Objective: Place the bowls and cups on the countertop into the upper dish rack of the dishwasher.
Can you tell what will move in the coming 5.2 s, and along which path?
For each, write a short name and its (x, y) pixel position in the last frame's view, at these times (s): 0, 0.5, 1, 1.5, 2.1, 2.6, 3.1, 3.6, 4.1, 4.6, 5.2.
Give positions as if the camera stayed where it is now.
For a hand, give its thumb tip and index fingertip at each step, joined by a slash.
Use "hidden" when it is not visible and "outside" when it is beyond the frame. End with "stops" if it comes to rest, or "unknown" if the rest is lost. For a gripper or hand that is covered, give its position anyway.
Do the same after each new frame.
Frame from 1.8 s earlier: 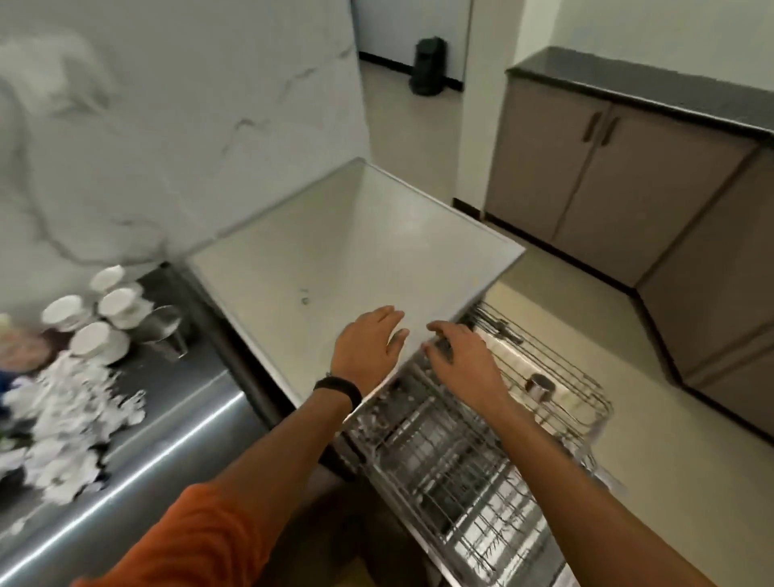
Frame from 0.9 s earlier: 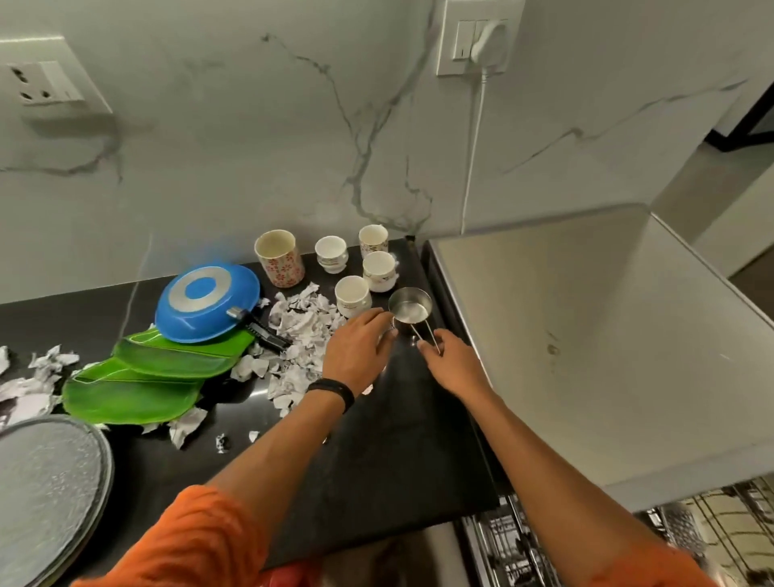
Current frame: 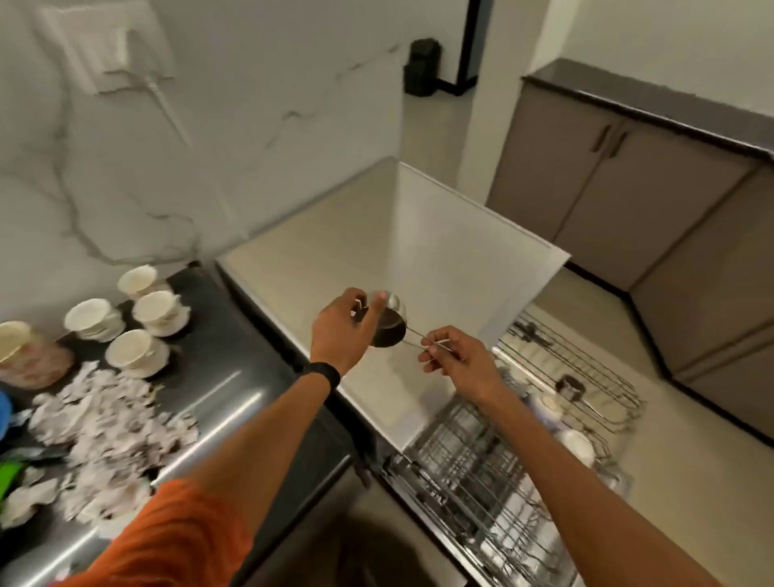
steel measuring cup with wire handle: (387, 323) (576, 372) (564, 355) (520, 344) stops
left hand: (382, 292)/(371, 305) (590, 355)/(572, 348) (580, 359)/(565, 346) (522, 352)/(517, 337) (521, 359)/(521, 342) (522, 361)/(522, 344) (560, 367)/(556, 349) (527, 364)/(517, 345) (335, 386)/(321, 363) (131, 400)/(114, 382) (101, 395)/(89, 378)
right hand: (435, 350)/(427, 348) (600, 389)/(595, 398) (580, 369)/(580, 368) (535, 369)/(531, 359) (525, 371)/(529, 363) (528, 373)/(535, 366) (572, 368)/(573, 360) (550, 372)/(544, 352) (366, 387)/(362, 359) (154, 386)/(157, 348) (120, 369)/(125, 324)

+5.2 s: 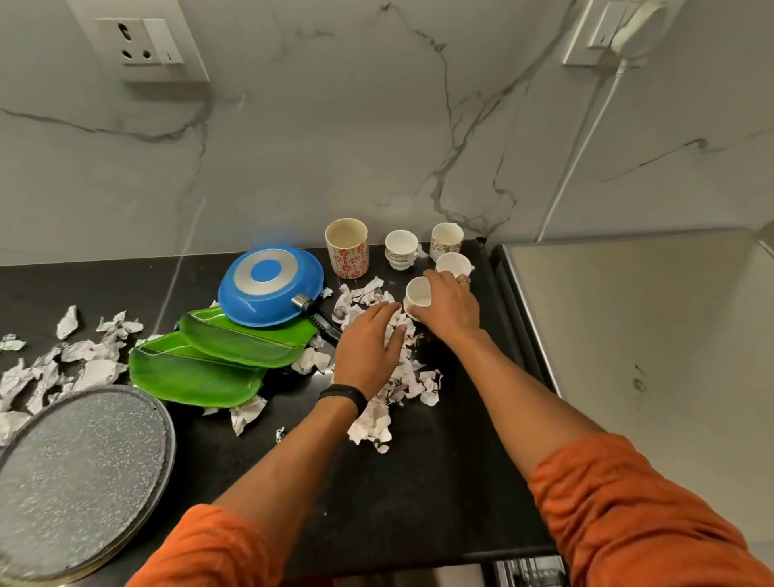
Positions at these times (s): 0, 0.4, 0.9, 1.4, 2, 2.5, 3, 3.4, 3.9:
small white teacup with gold markings: (420, 295) (478, 327) (765, 545) outside outside outside outside outside outside
left hand: (403, 326)/(397, 304) (449, 321)/(450, 325) (769, 503)/(773, 534) outside outside outside outside outside outside
right hand: (409, 306)/(429, 271) (458, 337)/(494, 302) (747, 560)/outside outside outside outside outside outside outside

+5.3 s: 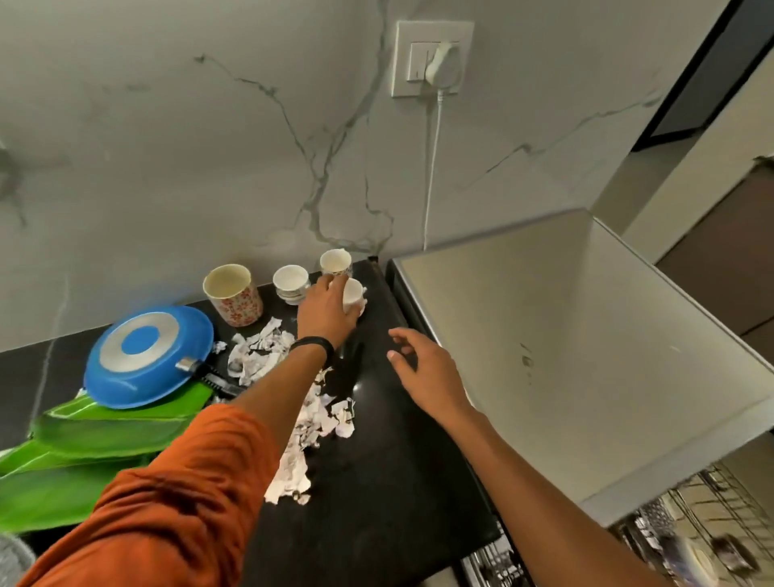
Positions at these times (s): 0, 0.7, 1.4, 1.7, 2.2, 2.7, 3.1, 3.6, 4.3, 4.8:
small white teacup with gold markings: (352, 295) (484, 343) (757, 551) (744, 562) (630, 536) (617, 540) stops
left hand: (358, 304)/(345, 280) (501, 333)/(481, 306) (743, 550)/outside (750, 586)/(754, 546) (639, 546)/(634, 523) (625, 547)/(623, 531) (625, 549)/(624, 532) (696, 554)/(692, 527) (564, 411)/(554, 381) (372, 302)/(368, 281)
right hand: (390, 352)/(391, 329) (469, 368)/(514, 330) (762, 565)/outside (755, 569)/(760, 551) (660, 538)/(651, 521) (636, 543)/(634, 525) (641, 545)/(643, 531) (710, 553)/(703, 533) (603, 414)/(596, 394) (392, 318)/(394, 297)

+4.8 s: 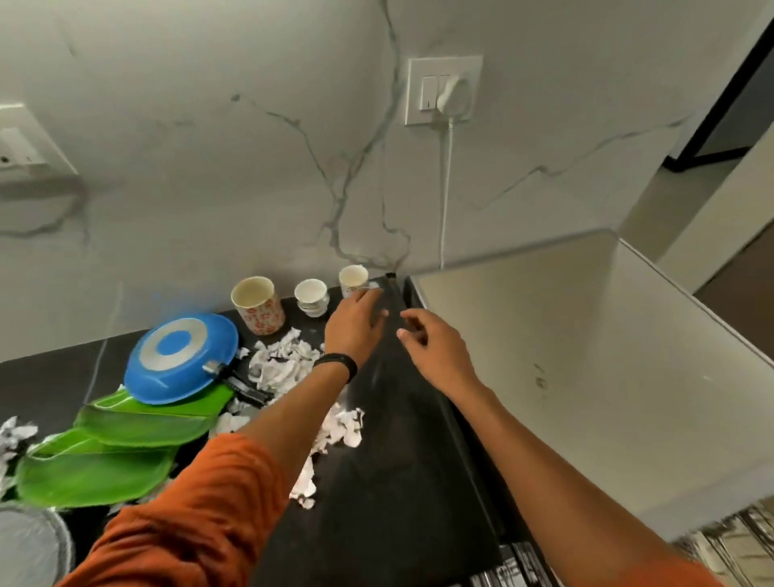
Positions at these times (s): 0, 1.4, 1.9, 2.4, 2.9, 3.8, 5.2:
small white cup with floral print: (354, 280) (655, 449) (758, 581) (623, 528) (610, 539) (612, 545) outside
left hand: (382, 314)/(379, 294) (669, 452)/(677, 440) outside (634, 533)/(623, 521) (612, 533)/(609, 531) (607, 549)/(602, 537) (690, 524)/(683, 497)
right hand: (398, 329)/(401, 310) (647, 471)/(693, 449) outside (665, 538)/(646, 517) (635, 527)/(623, 512) (635, 546)/(624, 530) (728, 531)/(709, 508)

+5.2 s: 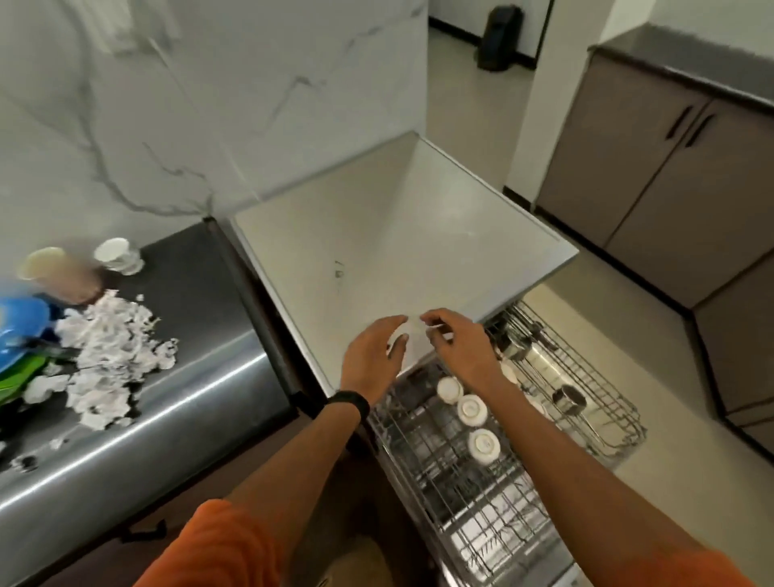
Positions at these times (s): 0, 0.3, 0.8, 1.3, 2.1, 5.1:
small white patterned teacup: (118, 255) (118, 255) (118, 255) (114, 252) (266, 272) (434, 370)
left hand: (404, 334)/(406, 319) (293, 309)/(289, 286) (117, 270)/(107, 252) (120, 264)/(120, 245) (246, 276)/(252, 257) (431, 368)/(421, 366)
right hand: (433, 331)/(424, 320) (311, 312)/(308, 288) (133, 295)/(131, 270) (137, 286)/(136, 264) (249, 286)/(268, 252) (443, 368)/(437, 354)

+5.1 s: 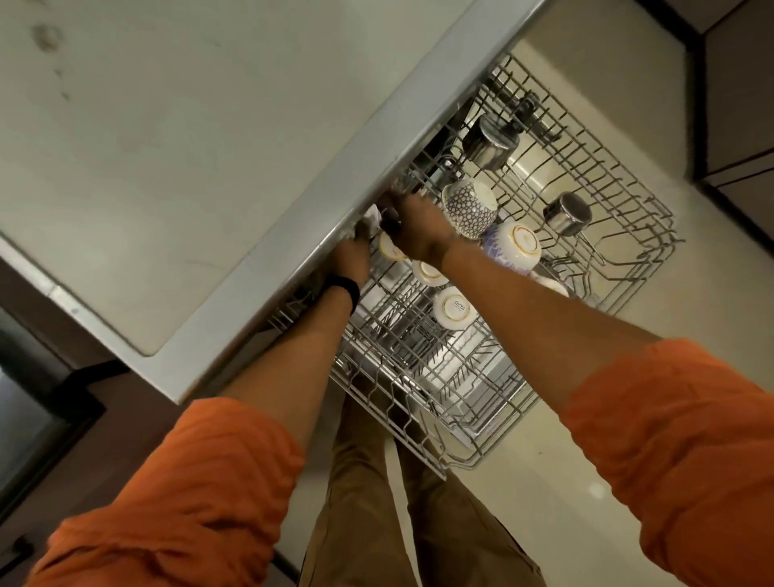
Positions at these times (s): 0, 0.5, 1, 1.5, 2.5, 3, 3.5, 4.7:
large mug with red floral pattern: outside outside outside outside outside outside outside (458, 331)
left hand: (366, 221)/(349, 217) (429, 254)/(418, 218) outside outside outside outside outside (455, 351)/(448, 312)
right hand: (386, 218)/(372, 193) (449, 226)/(434, 190) (115, 53)/outside outside outside outside outside (459, 424)/(470, 303)

